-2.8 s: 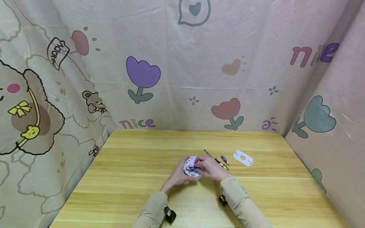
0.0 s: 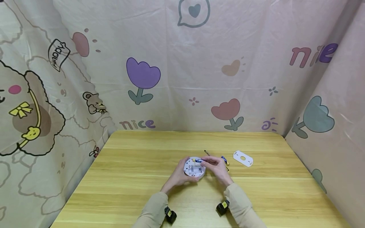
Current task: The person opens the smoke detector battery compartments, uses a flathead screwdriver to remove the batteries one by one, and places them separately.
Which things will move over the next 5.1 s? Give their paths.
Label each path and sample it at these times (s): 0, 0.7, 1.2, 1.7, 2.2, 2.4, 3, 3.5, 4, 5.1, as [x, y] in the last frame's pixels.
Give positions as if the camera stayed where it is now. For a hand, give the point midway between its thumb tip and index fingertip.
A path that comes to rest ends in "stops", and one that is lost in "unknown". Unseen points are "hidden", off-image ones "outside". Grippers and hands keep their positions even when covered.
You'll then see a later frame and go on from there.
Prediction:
blue and yellow battery: [197, 161] [202, 159] [208, 156] [217, 153] [226, 152] [228, 153] [230, 156] [230, 158] stops
right hand: [199, 163] [203, 162] [209, 159] [219, 156] [228, 156] [230, 156] [230, 158] [230, 160] [230, 161] [229, 164]

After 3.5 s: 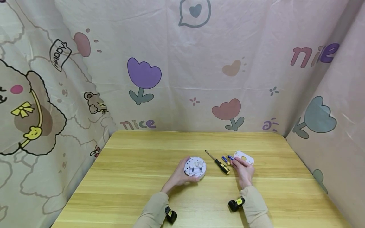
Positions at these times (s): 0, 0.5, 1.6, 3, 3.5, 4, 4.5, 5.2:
right hand: [230, 160] [231, 161] [230, 164] [230, 164] [230, 164] [232, 164] [236, 165] [245, 161]

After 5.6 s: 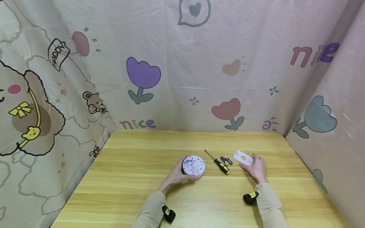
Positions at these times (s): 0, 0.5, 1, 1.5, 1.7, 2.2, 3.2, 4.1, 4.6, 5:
white oval cover plate: [244, 158] [243, 158] [243, 158] [243, 158] [244, 158] [245, 157] [244, 155] [231, 154] [217, 157] [211, 159]
right hand: [245, 161] [246, 161] [245, 162] [244, 163] [245, 162] [246, 161] [245, 159] [232, 159] [218, 161] [211, 163]

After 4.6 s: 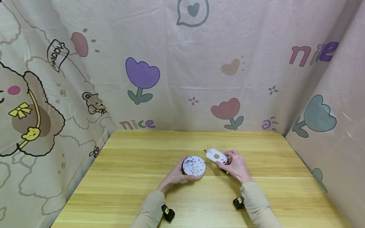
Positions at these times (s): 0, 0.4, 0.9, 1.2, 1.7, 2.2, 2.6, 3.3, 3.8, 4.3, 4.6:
white oval cover plate: [217, 156] [210, 158] [203, 161] [198, 164] [196, 166] stops
right hand: [217, 161] [210, 163] [203, 166] [199, 168] [196, 169] stops

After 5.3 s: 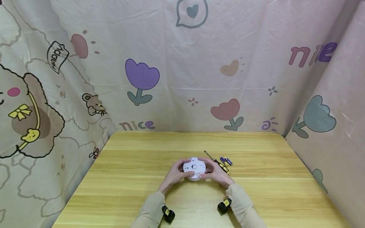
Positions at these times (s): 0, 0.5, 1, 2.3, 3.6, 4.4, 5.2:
right hand: [195, 169] [195, 170] [195, 171] [196, 170] [196, 171] [198, 168] [201, 164]

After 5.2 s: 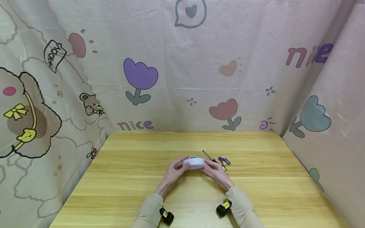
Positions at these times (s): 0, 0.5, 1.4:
white round smoke detector: [193, 163] [193, 166] [192, 171]
left hand: [186, 162] [183, 165] [184, 171]
right hand: [199, 164] [197, 168] [194, 172]

